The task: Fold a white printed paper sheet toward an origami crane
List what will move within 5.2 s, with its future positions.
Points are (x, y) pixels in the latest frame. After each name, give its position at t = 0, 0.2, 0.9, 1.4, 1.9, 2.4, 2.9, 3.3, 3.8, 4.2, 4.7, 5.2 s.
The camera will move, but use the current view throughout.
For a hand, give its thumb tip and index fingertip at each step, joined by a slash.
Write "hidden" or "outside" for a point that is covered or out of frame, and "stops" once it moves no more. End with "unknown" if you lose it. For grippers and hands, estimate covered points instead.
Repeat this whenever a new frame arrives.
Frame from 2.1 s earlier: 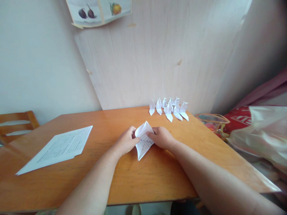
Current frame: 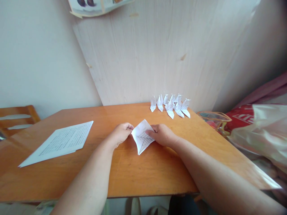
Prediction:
partly folded white printed paper: (143, 137) (143, 137) (145, 139) (146, 139) (147, 140) (146, 140) (146, 142) stops
left hand: (132, 131)/(134, 130) (134, 135)/(136, 133) (138, 139)/(141, 136) (139, 137)/(142, 136) (140, 138)/(145, 136) (141, 137)/(141, 138) (141, 141)/(141, 139) stops
right hand: (148, 132)/(148, 136) (148, 132)/(148, 135) (148, 132)/(148, 136) (149, 131)/(149, 135) (149, 131)/(150, 135) (149, 132)/(150, 136) (151, 135)/(151, 137) (147, 134)/(146, 132) (147, 129)/(147, 132) (155, 121)/(154, 123) (159, 139)/(157, 139) (158, 141)/(155, 137)

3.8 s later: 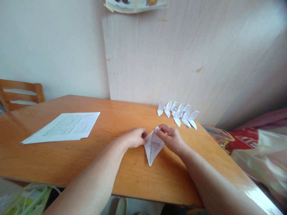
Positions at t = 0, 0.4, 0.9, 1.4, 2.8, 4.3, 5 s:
left hand: (145, 143)/(146, 140) (145, 143)/(146, 140) (145, 143)/(146, 141) (145, 143)/(145, 141) (146, 138)/(146, 137) (150, 142)/(151, 138) (149, 141)/(152, 141)
right hand: (156, 131)/(156, 134) (165, 125)/(163, 127) (166, 144)/(163, 143) (165, 145)/(162, 141) (161, 145)/(161, 143) (159, 135)/(154, 132) (162, 140)/(164, 142)

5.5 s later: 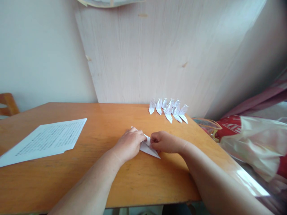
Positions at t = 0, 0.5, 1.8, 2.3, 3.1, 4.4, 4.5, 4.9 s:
left hand: (140, 141)/(147, 144) (139, 143)/(149, 141) (148, 150)/(149, 147) (153, 154)/(148, 144) (155, 155)/(149, 144) stops
right hand: (154, 147)/(153, 148) (155, 139)/(146, 139) (157, 142)/(155, 144) (163, 153)/(163, 157) (156, 156)/(161, 158) (165, 168)/(156, 157) (165, 169)/(156, 158) (167, 173)/(158, 161)

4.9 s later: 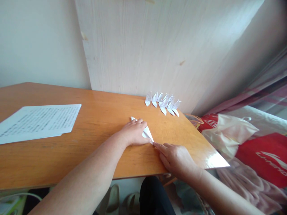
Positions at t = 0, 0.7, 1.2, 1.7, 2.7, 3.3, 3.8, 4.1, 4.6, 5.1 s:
left hand: (152, 142)/(146, 131) (152, 138)/(146, 130) (152, 139)/(146, 129) (149, 130)/(145, 130) (147, 129)/(144, 129) (145, 128)/(144, 129) (143, 128)/(147, 128) (140, 126)/(144, 127) (143, 127)/(145, 127) (144, 128)/(146, 128)
right hand: (162, 153)/(154, 144) (163, 154)/(156, 148) (161, 151)/(156, 144) (156, 161)/(150, 145) (162, 148)/(155, 139) unknown

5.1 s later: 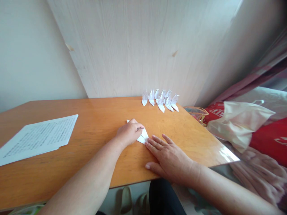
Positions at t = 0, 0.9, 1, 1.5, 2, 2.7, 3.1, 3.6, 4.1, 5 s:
left hand: (141, 130)/(144, 129) (145, 135)/(144, 131) (146, 136)/(144, 131) (146, 137)/(144, 128) (147, 136)/(145, 131) (147, 138)/(145, 131) (147, 138)/(145, 130) (147, 138)/(145, 131) (139, 131)/(145, 133) (136, 134)/(142, 132)

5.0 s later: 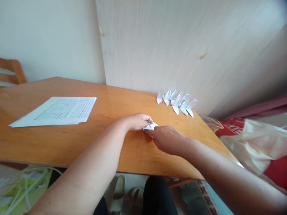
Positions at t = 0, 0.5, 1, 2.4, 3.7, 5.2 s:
partly folded white printed paper: (150, 127) (151, 129) (153, 131) (149, 130) (154, 132) outside
left hand: (148, 128)/(154, 127) (145, 130)/(155, 129) (145, 130)/(154, 127) (147, 130)/(153, 128) (149, 133)/(154, 133) outside
right hand: (156, 136)/(149, 134) (157, 139)/(150, 138) (165, 145)/(156, 146) (153, 140)/(147, 126) (155, 169)/(158, 146) outside

